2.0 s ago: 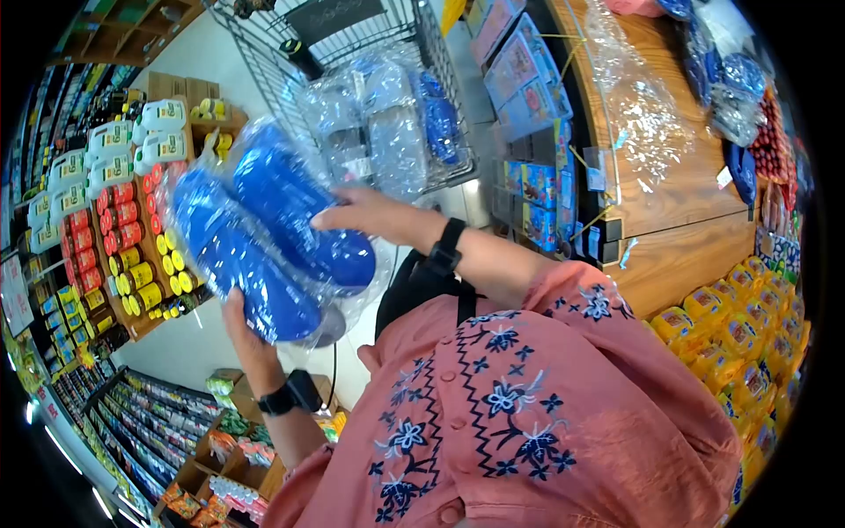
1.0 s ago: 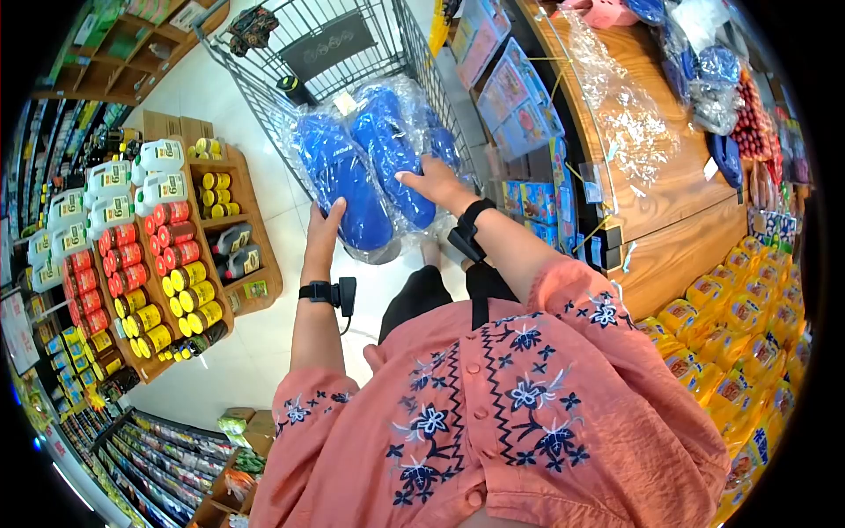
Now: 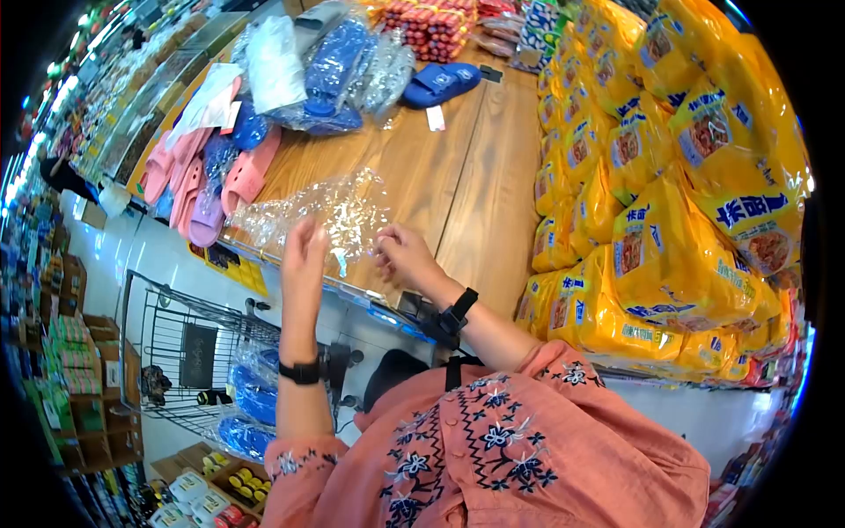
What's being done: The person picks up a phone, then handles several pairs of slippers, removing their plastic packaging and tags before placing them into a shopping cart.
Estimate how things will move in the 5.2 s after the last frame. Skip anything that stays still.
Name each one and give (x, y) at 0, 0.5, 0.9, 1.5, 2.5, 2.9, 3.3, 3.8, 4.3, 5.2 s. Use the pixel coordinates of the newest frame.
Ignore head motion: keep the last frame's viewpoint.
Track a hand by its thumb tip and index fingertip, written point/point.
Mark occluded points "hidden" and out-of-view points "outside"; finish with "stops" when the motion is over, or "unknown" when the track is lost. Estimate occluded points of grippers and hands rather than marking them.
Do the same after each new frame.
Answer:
blue bear-print slipper pair: (441, 84) (441, 84) (441, 84) (448, 82) (448, 190) (438, 207) (437, 207) (438, 204) stops
clear plastic bag: (330, 215) (330, 215) (330, 215) (330, 215) (330, 215) (314, 215) (319, 181) (358, 191) (392, 194) (397, 221)
left hand: (321, 231)/(314, 220) (401, 107)/(395, 111) (414, 95)/(414, 105) (435, 86)/(436, 94) (355, 222)/(340, 198) (321, 249)/(315, 229) (288, 192)/(299, 195) (311, 175)/(328, 176) (359, 178)/(371, 190) (339, 205)/(351, 211)
right hand: (380, 239)/(376, 239) (426, 201)/(423, 202) (458, 192)/(455, 193) (465, 186)/(460, 189) (459, 188)/(451, 186) (448, 207)/(440, 208) (445, 207)/(439, 208) (443, 211)/(469, 211) (436, 156)/(452, 134) (500, 156)/(495, 158)

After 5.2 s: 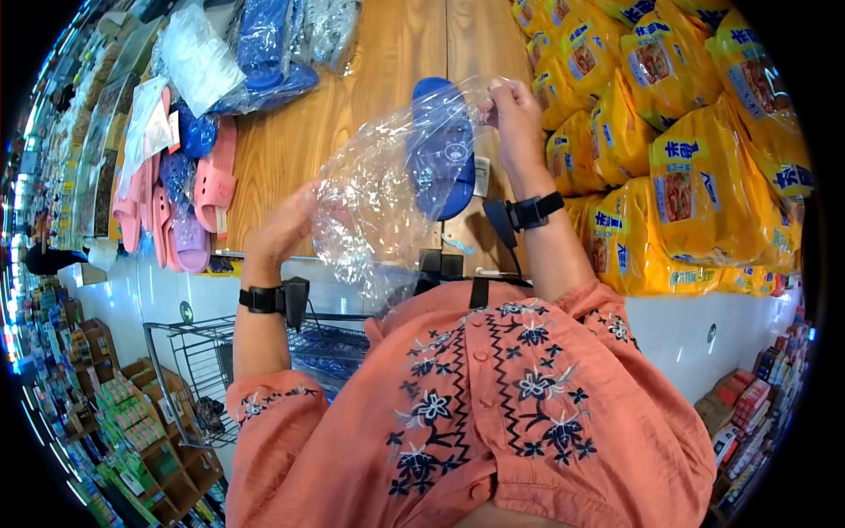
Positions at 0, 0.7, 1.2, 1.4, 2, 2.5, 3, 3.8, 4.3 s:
blue bear-print slipper pair: (441, 148) (441, 148) (441, 148) (441, 148) (441, 148) (441, 148) (441, 148) (421, 143) (424, 194)
clear plastic bag: (392, 181) (393, 175) (386, 171) (379, 170) (329, 156) (314, 162) (290, 186) (298, 169) (292, 188)
left hand: (320, 190)/(337, 187) (319, 204)/(321, 207) (331, 207)/(318, 175) (315, 207)/(310, 192) (218, 156)/(211, 149) (342, 156)/(344, 143) (301, 153)/(310, 152) (313, 185)/(312, 179) (320, 220)/(319, 212)
right hand: (495, 82)/(489, 85) (497, 92)/(492, 90) (498, 100)/(493, 97) (486, 103)/(482, 103) (435, 130)/(423, 125) (400, 164)/(371, 152) (461, 133)/(471, 129) (438, 131)/(444, 149) (440, 185)/(436, 170)

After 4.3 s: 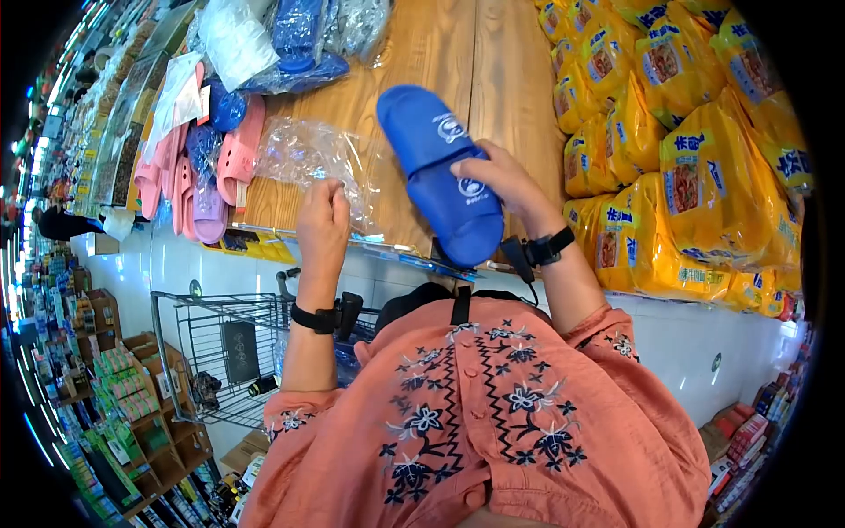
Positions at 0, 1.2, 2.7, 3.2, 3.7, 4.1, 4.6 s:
blue bear-print slipper pair: (441, 174) (397, 179) (343, 128) (309, 108) (265, 89) (311, 113) (358, 169)
clear plastic bag: (314, 161) (371, 112) (348, 110) (314, 107) (273, 93) (322, 106) (355, 158)
left hand: (339, 193)/(338, 185) (356, 194)/(353, 182) (293, 125)/(301, 126) (258, 73)/(266, 75) (199, 75)/(206, 82) (307, 126)/(305, 122) (404, 241)/(394, 229)
right hand: (457, 168)/(454, 157) (408, 168)/(410, 164) (410, 130)/(397, 132) (373, 128)/(371, 142) (339, 65)/(337, 79) (398, 94)/(372, 114) (397, 180)/(393, 177)

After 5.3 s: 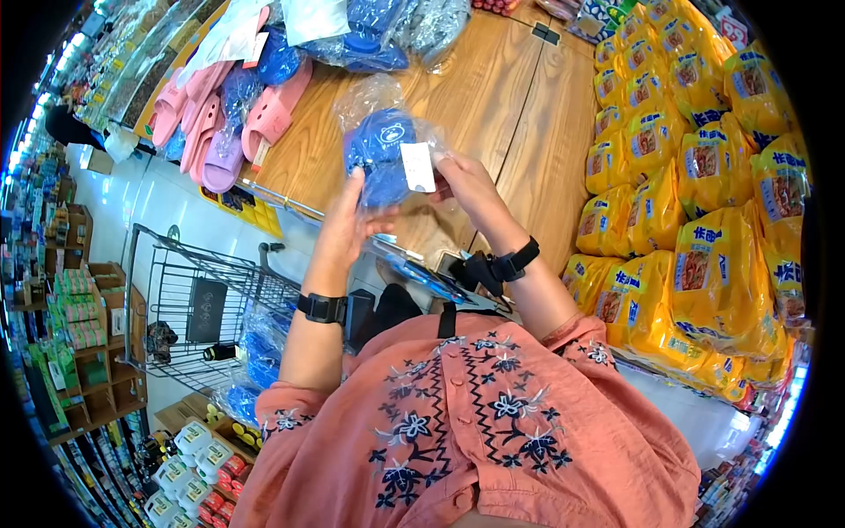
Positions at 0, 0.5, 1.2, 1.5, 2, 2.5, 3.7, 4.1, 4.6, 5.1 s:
blue bear-print slipper pair: (383, 158) (339, 116) (355, 95) (383, 105) (405, 115) (349, 196) (279, 350) (277, 347) (284, 348) (281, 342)
clear plastic bag: (383, 143) (339, 113) (356, 98) (399, 103) (414, 125) (355, 207) (281, 352) (282, 349) (288, 350) (286, 343)
left hand: (355, 172)/(382, 176) (287, 113)/(313, 145) (294, 23)/(319, 17) (447, 175)/(447, 148) (414, 172)/(391, 145) (337, 212)/(364, 201) (305, 359)/(297, 368) (275, 359)/(286, 364) (302, 362)/(300, 371) (311, 354)/(293, 366)
right hand: (440, 153)/(422, 168) (388, 80)/(384, 100) (430, 35)/(414, 52) (482, 83)/(444, 88) (463, 119)/(464, 106) (399, 234)/(389, 232) (367, 280)/(361, 281) (350, 330)/(337, 303) (374, 336)/(370, 338) (389, 330)/(393, 331)

